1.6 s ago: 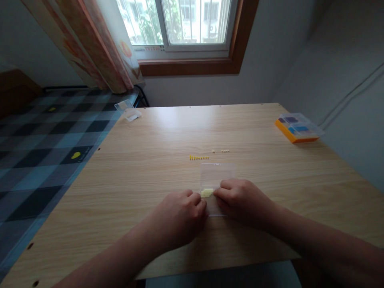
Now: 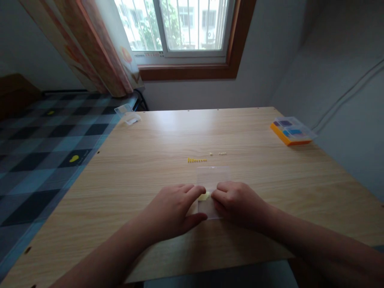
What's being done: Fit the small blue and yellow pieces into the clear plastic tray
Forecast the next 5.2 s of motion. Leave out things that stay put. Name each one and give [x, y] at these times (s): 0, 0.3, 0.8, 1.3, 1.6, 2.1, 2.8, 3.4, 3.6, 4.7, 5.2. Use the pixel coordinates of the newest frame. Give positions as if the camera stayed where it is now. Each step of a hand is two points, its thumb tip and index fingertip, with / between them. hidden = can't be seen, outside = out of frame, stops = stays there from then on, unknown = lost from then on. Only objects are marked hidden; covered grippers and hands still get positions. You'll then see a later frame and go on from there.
tiny pale yellow piece: [211, 154] [211, 154] [211, 154] [211, 155] [215, 159] [217, 163] [226, 156] hidden hidden hidden hidden
left hand: [200, 214]/[203, 197] [199, 213]/[199, 202] [179, 175]/[175, 184] [166, 159]/[166, 169] [165, 157]/[170, 167] [167, 151]/[175, 168] [188, 162]/[186, 174] [202, 182]/[198, 184] [201, 184]/[196, 188] [202, 185]/[194, 190] [202, 184]/[194, 190]
right hand: [218, 198]/[220, 205] [217, 199]/[216, 203] [232, 153]/[227, 150] [214, 158]/[211, 157] [217, 160]/[216, 161] [220, 164]/[217, 166] [229, 156]/[228, 159] [215, 204]/[217, 214] [217, 203]/[221, 213] stops

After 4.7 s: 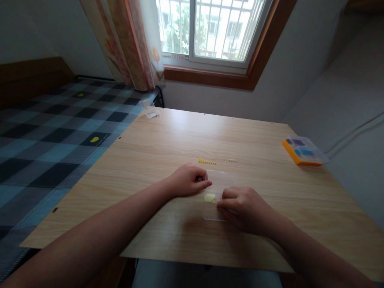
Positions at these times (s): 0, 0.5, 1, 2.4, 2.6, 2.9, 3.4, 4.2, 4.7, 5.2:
tiny pale yellow piece: [229, 160] [229, 160] [229, 160] [231, 167] [231, 168] [234, 169] [218, 203] [218, 203] hidden hidden
right hand: [224, 207]/[225, 215] [222, 206]/[225, 213] [222, 206]/[226, 214] [233, 170]/[230, 170] [233, 171]/[230, 169] [236, 169]/[234, 170] [225, 202]/[224, 210] [227, 204]/[225, 211] [224, 201]/[221, 207] [225, 203]/[221, 207]

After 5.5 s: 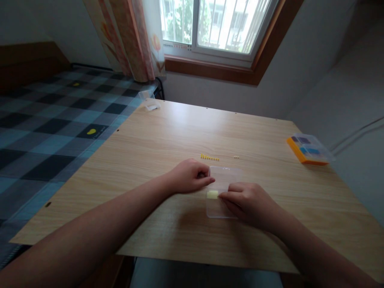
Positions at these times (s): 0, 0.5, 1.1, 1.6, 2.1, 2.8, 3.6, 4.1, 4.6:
tiny pale yellow piece: [235, 157] [235, 157] [235, 157] [235, 157] [235, 157] [242, 159] [218, 201] [220, 201] hidden
right hand: [227, 200]/[223, 205] [227, 201]/[228, 207] [227, 199]/[228, 206] [235, 194]/[229, 196] [237, 161]/[235, 151] [245, 161]/[242, 162] [229, 202]/[229, 209] [232, 205]/[223, 210] [229, 201]/[221, 204]

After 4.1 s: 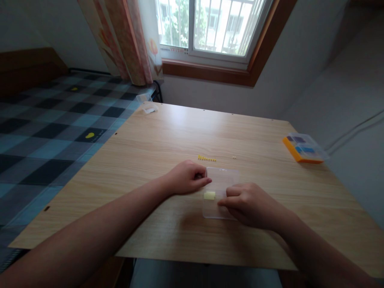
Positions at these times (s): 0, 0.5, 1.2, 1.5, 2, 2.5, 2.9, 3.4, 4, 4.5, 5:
tiny pale yellow piece: [235, 158] [235, 158] [235, 158] [235, 158] [235, 158] [235, 158] [234, 158] [252, 163] [258, 170] [220, 197] [221, 205]
right hand: [229, 205]/[220, 210] [226, 201]/[219, 204] [225, 203]/[220, 207] [231, 199]/[223, 202] [245, 158]/[238, 154] [236, 161]/[233, 159] [234, 160]/[232, 161] [251, 165]/[251, 170] [255, 173]/[253, 176] [226, 199]/[228, 207] [229, 205]/[224, 210]

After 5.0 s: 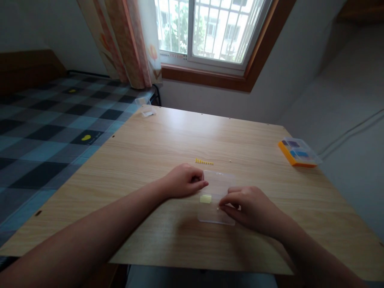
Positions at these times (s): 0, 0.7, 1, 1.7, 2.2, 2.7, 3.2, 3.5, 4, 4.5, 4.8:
tiny pale yellow piece: [218, 209] [211, 205] [213, 206] hidden hidden hidden hidden hidden hidden hidden hidden
tiny pale yellow piece: [230, 161] [230, 161] [230, 161] [230, 161] [230, 161] [230, 161] [230, 161] [230, 161] [259, 163] [217, 203] [216, 199]
right hand: [225, 209]/[221, 215] [218, 209]/[216, 215] [220, 209]/[218, 217] [218, 210]/[222, 218] [218, 210]/[219, 218] [223, 202]/[220, 207] [234, 165]/[230, 160] [231, 163]/[229, 163] [260, 165]/[260, 171] [224, 206]/[225, 216] [223, 202]/[220, 209]

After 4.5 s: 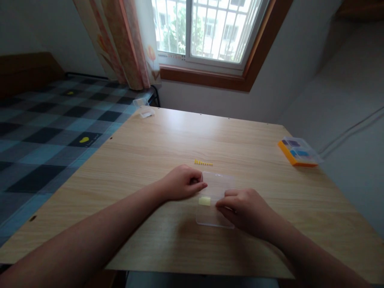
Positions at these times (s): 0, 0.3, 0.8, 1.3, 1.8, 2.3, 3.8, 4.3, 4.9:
left hand: [205, 185]/[195, 190] [205, 186]/[196, 190] [205, 186]/[196, 191] [205, 186]/[196, 191] [205, 186]/[196, 191] [205, 186]/[196, 191] [205, 185]/[198, 190] [205, 187]/[206, 187] [196, 193]/[188, 188]
right hand: [224, 208]/[225, 219] [223, 204]/[220, 211] [222, 207]/[219, 213] [223, 206]/[217, 212] [225, 206]/[217, 210] [224, 205]/[218, 210] [237, 181]/[230, 164] [224, 191]/[219, 192] [212, 217]/[213, 209]

